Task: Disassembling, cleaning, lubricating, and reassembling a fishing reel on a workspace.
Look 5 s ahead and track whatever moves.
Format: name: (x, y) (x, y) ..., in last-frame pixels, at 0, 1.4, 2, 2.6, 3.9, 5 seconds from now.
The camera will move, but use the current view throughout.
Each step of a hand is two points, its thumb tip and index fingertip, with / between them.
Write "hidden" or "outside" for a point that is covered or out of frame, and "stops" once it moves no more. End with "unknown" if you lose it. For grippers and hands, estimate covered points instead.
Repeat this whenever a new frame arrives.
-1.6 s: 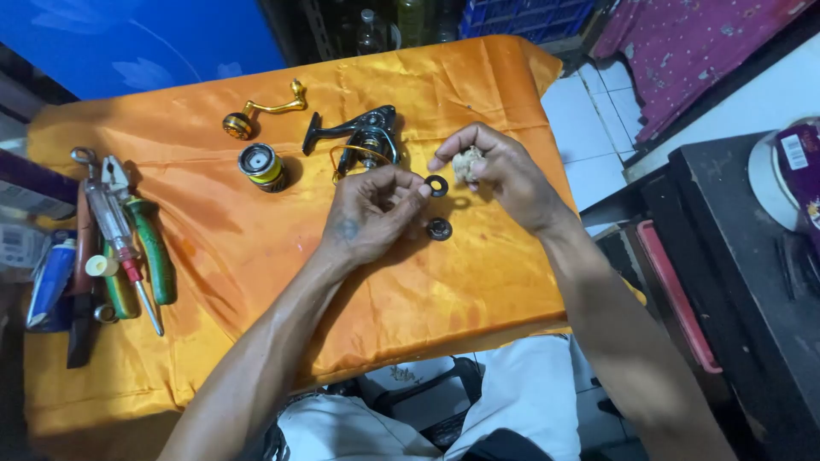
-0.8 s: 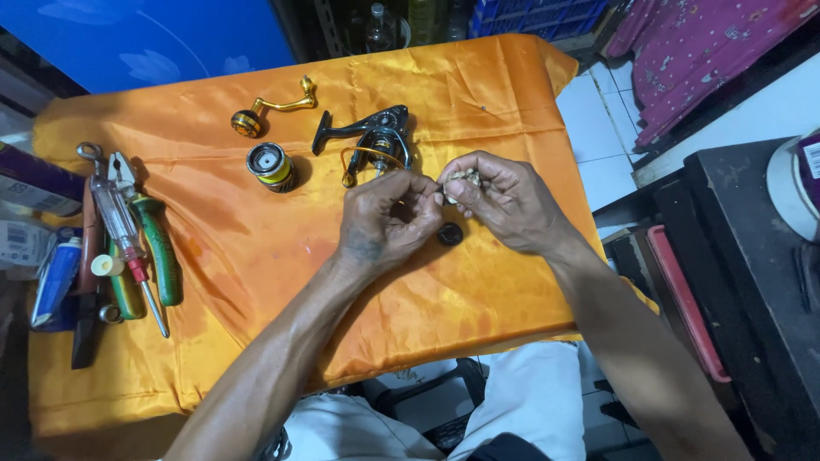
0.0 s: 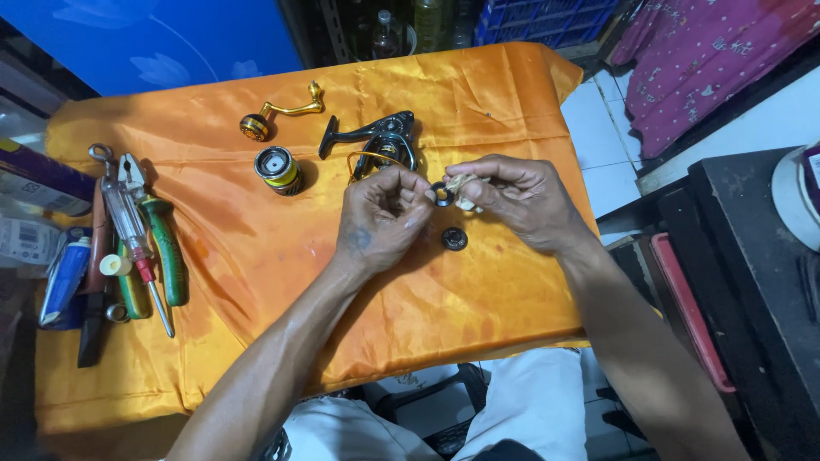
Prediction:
crumpled stained tissue: (463, 190) (476, 169) (486, 190) (461, 178) (457, 186) (479, 164)
left hand: (429, 194)/(428, 196) (447, 206)/(440, 206) (448, 203)/(443, 200) (447, 206)/(444, 206) (444, 193)/(442, 187) (440, 194)/(419, 164)
right hand: (462, 188)/(453, 172) (465, 176)/(474, 156) (453, 187)/(451, 181) (467, 170)/(458, 156) (458, 185)/(457, 167) (481, 159)/(478, 135)

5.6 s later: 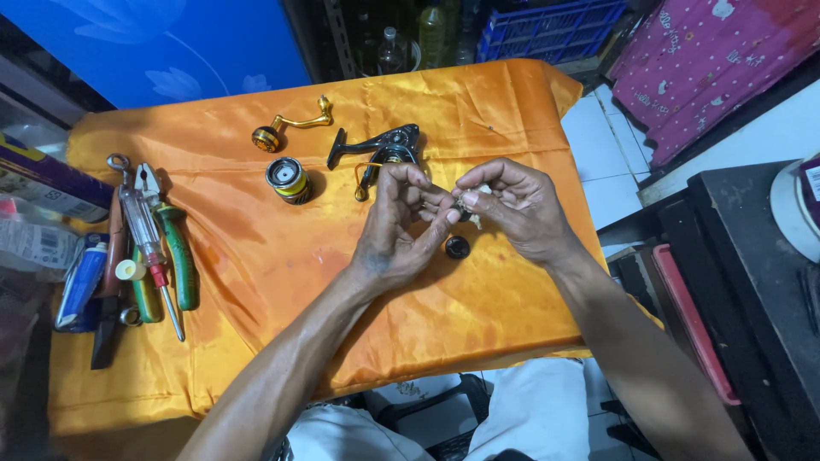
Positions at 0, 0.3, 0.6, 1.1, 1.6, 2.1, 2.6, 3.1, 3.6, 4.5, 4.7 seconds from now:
small black ring washer: (460, 210) (446, 201) (456, 204) (451, 202) (449, 201) (446, 200) (446, 202) (455, 206) hidden hidden hidden
crumpled stained tissue: (475, 201) (477, 186) (479, 171) (461, 192) (471, 200) (475, 191) (457, 197) (480, 195) (476, 203) stops
left hand: (454, 212)/(430, 185) (442, 201)/(431, 183) (452, 207)/(454, 197) (452, 208)/(445, 196) (450, 207)/(425, 173) (443, 201)/(421, 177) (447, 206)/(437, 174) (454, 208)/(432, 174) (450, 215)/(430, 165) (452, 216)/(431, 165) (455, 219)/(434, 164)
right hand: (463, 196)/(460, 178) (475, 179)/(473, 162) (482, 183)/(477, 146) (463, 195)/(464, 175) (445, 210)/(444, 191) (479, 173)/(465, 165) (450, 205)/(445, 179) (461, 191)/(452, 176) (455, 205)/(448, 189) (451, 209)/(450, 197) (447, 208)/(443, 197)

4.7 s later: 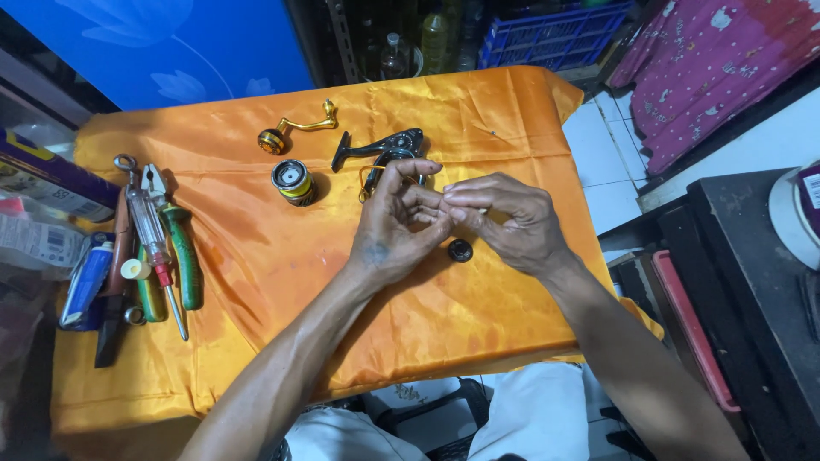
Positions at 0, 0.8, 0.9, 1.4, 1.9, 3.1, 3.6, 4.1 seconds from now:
small black ring washer: hidden hidden hidden (446, 195) (454, 197) (465, 203) hidden hidden
crumpled stained tissue: (479, 211) (477, 211) (483, 205) (497, 182) (476, 196) (493, 181) (471, 205) (478, 207)
left hand: (458, 223)/(438, 169) (458, 215)/(440, 172) (456, 214)/(440, 173) (438, 193)/(433, 181) (458, 211)/(454, 184) (456, 214)/(457, 195) (454, 206)/(446, 196) (459, 208)/(452, 201)
right hand: (451, 212)/(447, 201) (456, 208)/(457, 189) (462, 202)/(461, 185) (492, 180)/(492, 162) (473, 199)/(479, 180) (497, 182)/(495, 161) (455, 208)/(453, 191) (458, 206)/(460, 196)

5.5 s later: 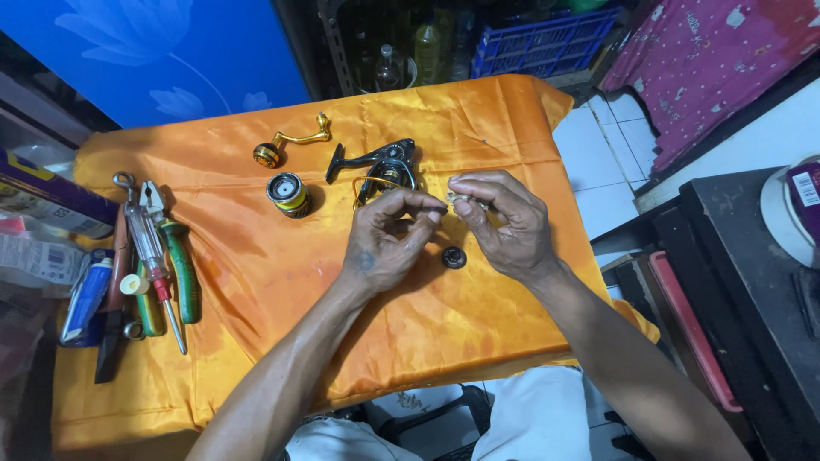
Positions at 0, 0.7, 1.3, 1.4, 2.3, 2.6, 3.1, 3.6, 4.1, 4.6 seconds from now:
left hand: (437, 213)/(442, 204) (440, 211)/(441, 196) (438, 204)/(445, 184) (437, 205)/(442, 183) (439, 205)/(436, 191) (437, 204)/(434, 193) (435, 200)/(434, 190) (432, 205)/(419, 178) (443, 210)/(434, 198) (437, 207)/(423, 198)
right hand: (458, 199)/(452, 185) (459, 200)/(455, 184) (459, 197)/(458, 186) (457, 199)/(456, 185) (457, 210)/(454, 184) (458, 209)/(455, 183) (461, 206)/(458, 182) (450, 218)/(439, 193) (464, 198)/(456, 173) (445, 212)/(439, 195)

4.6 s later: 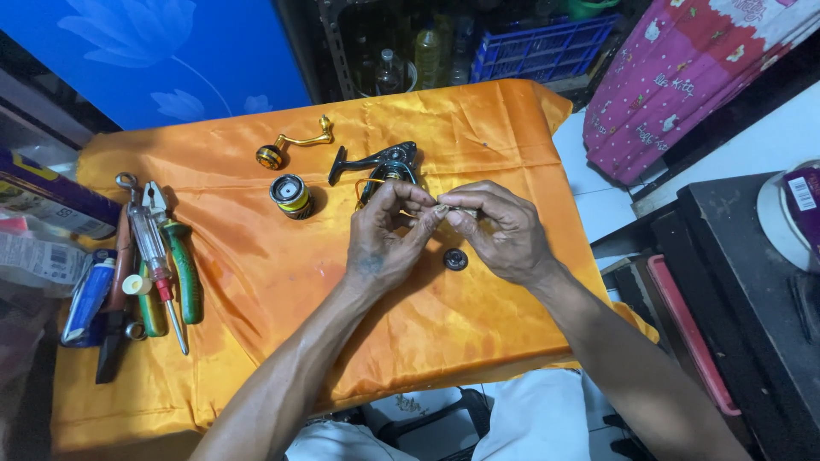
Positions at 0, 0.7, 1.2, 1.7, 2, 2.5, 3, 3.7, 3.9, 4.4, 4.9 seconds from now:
crumpled stained tissue: (451, 211) (470, 205) (461, 205) (462, 201) (463, 198) (464, 199) (463, 191) (466, 203) (442, 209) (458, 196) (448, 219)
left hand: (440, 209)/(426, 200) (436, 204)/(429, 194) (434, 204)/(440, 197) (446, 216)/(437, 199) (438, 208)/(429, 184) (436, 207)/(432, 181) (432, 207)/(424, 180) (438, 210)/(427, 191) (446, 220)/(425, 194) (446, 224)/(436, 207) (447, 220)/(444, 198)
right hand: (448, 214)/(441, 197) (450, 215)/(455, 192) (453, 214)/(449, 192) (459, 208)/(452, 187) (465, 204)/(457, 179) (465, 198)/(457, 186) (464, 194)/(457, 183) (464, 208)/(460, 195) (453, 210)/(444, 201) (470, 195)/(463, 187) (461, 219)/(454, 209)

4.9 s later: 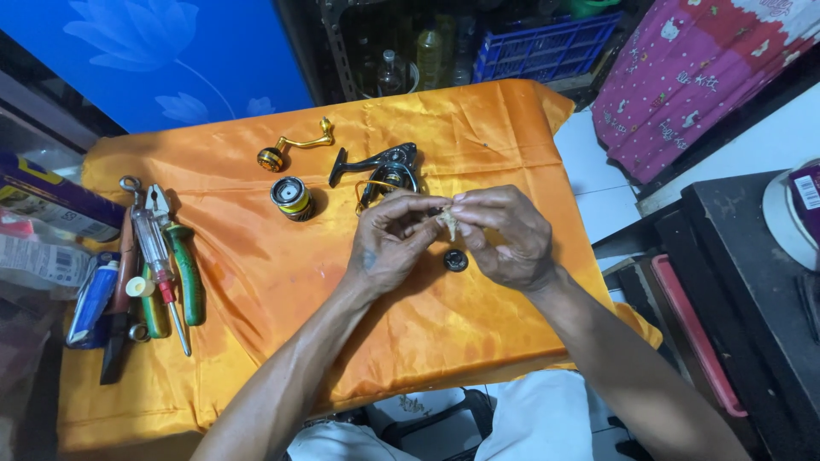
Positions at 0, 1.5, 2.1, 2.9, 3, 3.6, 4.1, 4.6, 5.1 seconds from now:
small black ring washer: hidden (446, 222) (445, 216) (444, 208) (444, 207) (447, 212) (440, 203) (451, 247) (427, 264)
crumpled stained tissue: (447, 222) (444, 213) (447, 219) (453, 212) (453, 216) (470, 206) (466, 208) (468, 187) (479, 192)
left hand: (447, 223)/(444, 200) (451, 228)/(430, 196) (446, 220)/(438, 201) (443, 215)/(443, 201) (442, 212)/(441, 197) (440, 218)/(434, 191) (428, 205)/(432, 194) (449, 245)/(452, 235) (438, 276)/(440, 249)
right hand: (460, 222)/(453, 212) (458, 216)/(445, 208) (459, 219)/(451, 209) (462, 212)/(454, 200) (462, 216)/(455, 205) (480, 202)/(473, 191) (477, 203)/(469, 193) (477, 183)/(468, 173) (491, 186)/(469, 181)

